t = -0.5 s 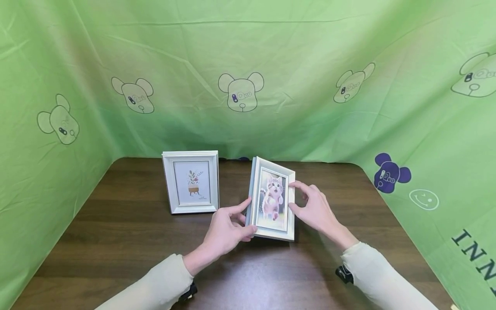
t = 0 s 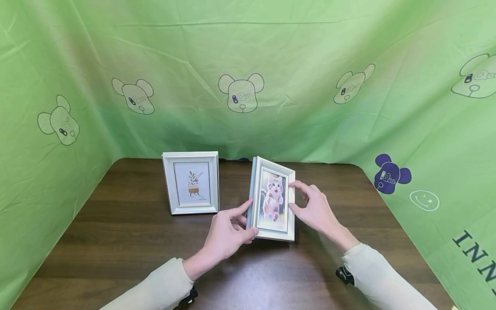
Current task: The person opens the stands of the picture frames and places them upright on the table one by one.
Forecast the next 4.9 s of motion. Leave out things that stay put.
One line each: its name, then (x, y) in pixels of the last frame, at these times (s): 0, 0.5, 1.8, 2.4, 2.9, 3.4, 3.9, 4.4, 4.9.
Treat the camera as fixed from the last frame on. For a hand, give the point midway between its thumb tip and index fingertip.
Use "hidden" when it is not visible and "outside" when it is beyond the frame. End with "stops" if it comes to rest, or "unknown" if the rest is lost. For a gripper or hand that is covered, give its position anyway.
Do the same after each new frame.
right hand: (303, 194) (303, 194) (313, 180) (298, 171) (287, 171) (286, 170) (285, 169) (284, 164) (282, 159)

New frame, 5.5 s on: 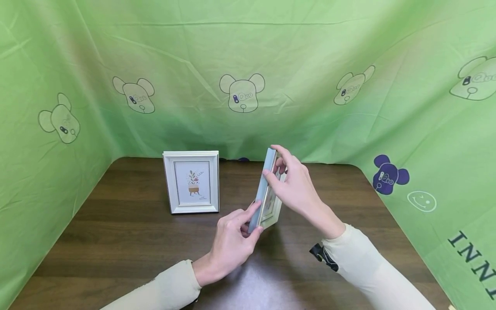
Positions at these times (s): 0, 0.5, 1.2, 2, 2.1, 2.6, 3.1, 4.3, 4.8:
left hand: (275, 215) (276, 214) (279, 214) (280, 215) (281, 215) (281, 216) (278, 216) (271, 201) (270, 203)

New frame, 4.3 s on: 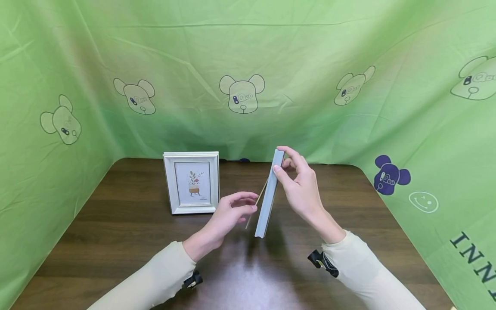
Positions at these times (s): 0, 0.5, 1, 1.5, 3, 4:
left hand: (271, 202) (270, 203) (267, 202) (266, 201) (256, 197) (255, 198)

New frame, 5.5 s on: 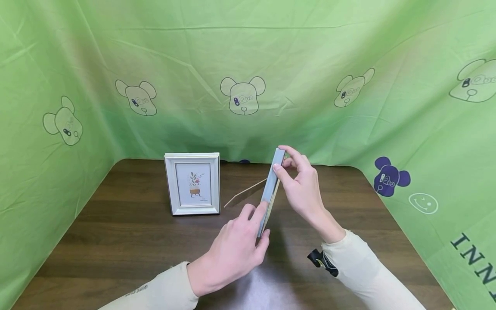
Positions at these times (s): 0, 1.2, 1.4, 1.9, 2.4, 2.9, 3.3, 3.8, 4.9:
light blue picture frame with kitten photo: (270, 191) (270, 185) (271, 185) (270, 184) (270, 183) (270, 181) stops
left hand: (280, 216) (277, 209) (276, 208) (274, 207) (273, 206) (269, 203) (268, 200) (266, 199) (261, 198)
right hand: (290, 156) (288, 154) (287, 154) (286, 154) (283, 154) (279, 154) (277, 155) (276, 155) (293, 160)

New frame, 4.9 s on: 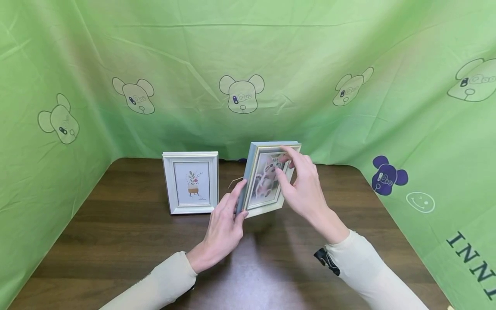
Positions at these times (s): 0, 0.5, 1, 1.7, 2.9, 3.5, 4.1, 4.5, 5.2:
right hand: (292, 159) (304, 160) (313, 161) (313, 164) (313, 172) (312, 174) stops

